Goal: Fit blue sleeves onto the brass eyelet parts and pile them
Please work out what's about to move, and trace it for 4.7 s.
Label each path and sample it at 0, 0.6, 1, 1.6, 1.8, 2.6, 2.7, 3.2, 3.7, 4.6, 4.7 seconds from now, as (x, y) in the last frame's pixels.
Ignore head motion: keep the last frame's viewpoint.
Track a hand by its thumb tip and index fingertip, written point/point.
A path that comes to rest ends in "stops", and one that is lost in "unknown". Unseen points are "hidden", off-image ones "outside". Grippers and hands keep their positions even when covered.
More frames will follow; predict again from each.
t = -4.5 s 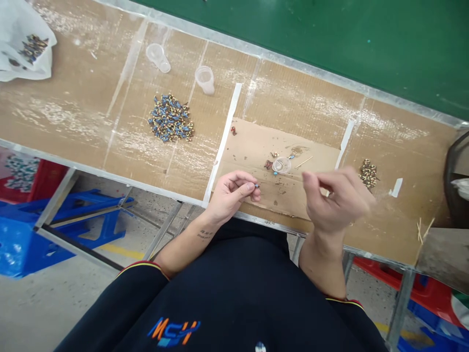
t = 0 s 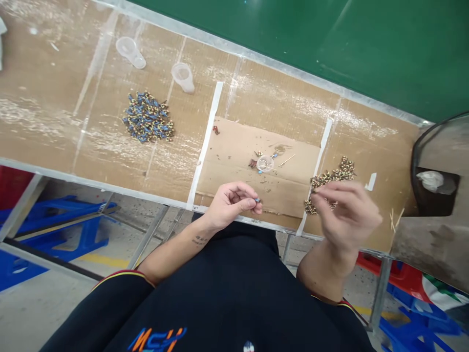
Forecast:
small blue sleeve: (258, 200) (256, 205) (257, 206) (256, 209) (253, 211) (253, 217) (253, 217) (256, 208) (260, 204) (262, 211) (262, 212)
brass eyelet part: (313, 192) (263, 207) (263, 208) (260, 211) (257, 212) (256, 218) (256, 218) (261, 208) (265, 204) (265, 209) (265, 209)
left hand: (258, 202)/(253, 201) (258, 207)/(254, 207) (258, 208)/(255, 210) (260, 208)/(253, 210) (261, 212)/(251, 211) (265, 222)/(251, 219) (265, 221)/(251, 219) (258, 209)/(254, 212) (262, 209)/(262, 202) (261, 212)/(266, 211) (262, 213)/(266, 211)
right hand: (311, 189)/(313, 191) (268, 203)/(264, 210) (271, 206)/(263, 214) (270, 211)/(262, 215) (265, 213)/(260, 217) (262, 220)/(259, 226) (261, 220)/(258, 227) (273, 211)/(282, 189) (268, 202)/(259, 203) (265, 207)/(259, 214) (265, 208)/(259, 215)

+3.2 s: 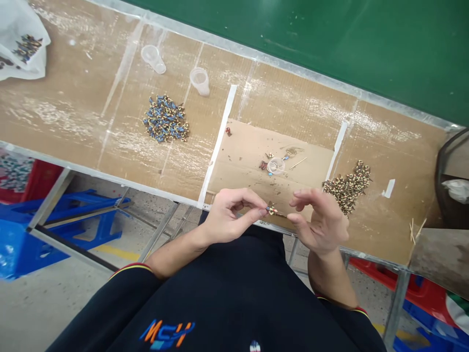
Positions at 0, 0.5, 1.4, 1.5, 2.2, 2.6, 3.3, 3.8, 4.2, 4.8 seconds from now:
small blue sleeve: (267, 209) (271, 206) (274, 213) (274, 214) (270, 199) (271, 204) (274, 207) (274, 211) (274, 213) (274, 202)
brass eyelet part: (273, 210) (276, 206) (277, 211) (277, 211) (275, 200) (276, 203) (278, 205) (276, 209) (276, 211) (279, 203)
left hand: (269, 210)/(265, 213) (274, 211)/(274, 204) (273, 213)/(277, 213) (274, 215)/(278, 213) (270, 199)/(271, 206) (275, 206)/(273, 206) (275, 210)/(276, 209) (274, 210)/(276, 214) (272, 211)/(277, 217) (278, 204)/(275, 207)
right hand: (285, 214)/(296, 192) (279, 204)/(270, 205) (277, 209)/(270, 216) (277, 210)/(270, 217) (286, 205)/(279, 196) (278, 201)/(272, 201) (279, 205)/(273, 206) (276, 207)/(271, 211) (274, 209)/(269, 213) (292, 204)/(290, 192)

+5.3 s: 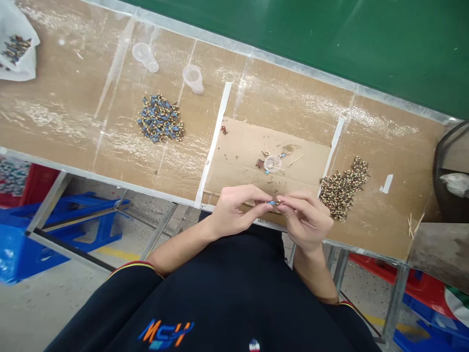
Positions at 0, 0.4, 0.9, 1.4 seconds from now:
left hand: (275, 207)/(274, 204) (269, 208)/(269, 212) (268, 210)/(269, 215) (272, 214)/(272, 217)
right hand: (278, 202)/(273, 200) (272, 206)/(268, 210) (271, 208)/(267, 213) (273, 212)/(266, 211)

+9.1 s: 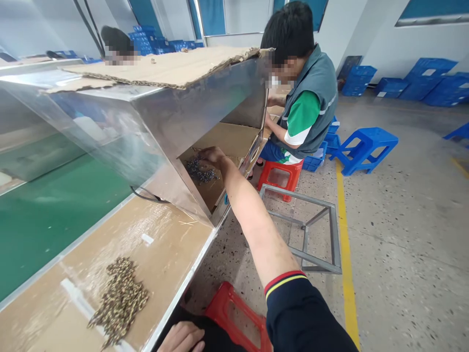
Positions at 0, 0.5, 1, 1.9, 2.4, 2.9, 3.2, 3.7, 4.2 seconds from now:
handful of blue sleeves: hidden (202, 159) (158, 222) outside outside stops
right hand: (193, 143)/(196, 144) (190, 148)/(194, 151) (195, 210)/(203, 216) outside outside outside outside outside outside

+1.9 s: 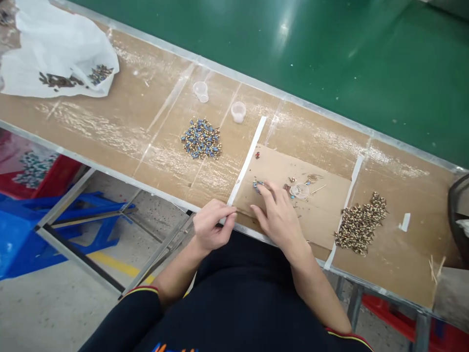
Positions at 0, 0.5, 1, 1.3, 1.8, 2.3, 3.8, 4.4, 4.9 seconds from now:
wooden toothpick applicator: hidden hidden (306, 193) (293, 186) (302, 188) (299, 188) (313, 200) (302, 190) hidden
small blue sleeve: hidden hidden (256, 181) (284, 177) (282, 179) (288, 188) (293, 198) (286, 194) (282, 196)
left hand: (233, 211)/(238, 212) (250, 185)/(257, 187) (250, 182)/(253, 184) (280, 177)/(285, 177) (283, 181)/(282, 182) (288, 191)/(288, 193) (293, 199)/(292, 203) (292, 197)/(281, 200) (288, 200)/(280, 198)
right hand: (253, 204)/(254, 186) (325, 212)/(336, 203) (308, 194)/(303, 197) (296, 185)/(294, 191) (304, 187)/(301, 192) (302, 187)/(299, 194) (329, 197)/(323, 203) (306, 190)/(301, 192) (374, 218)/(369, 213)

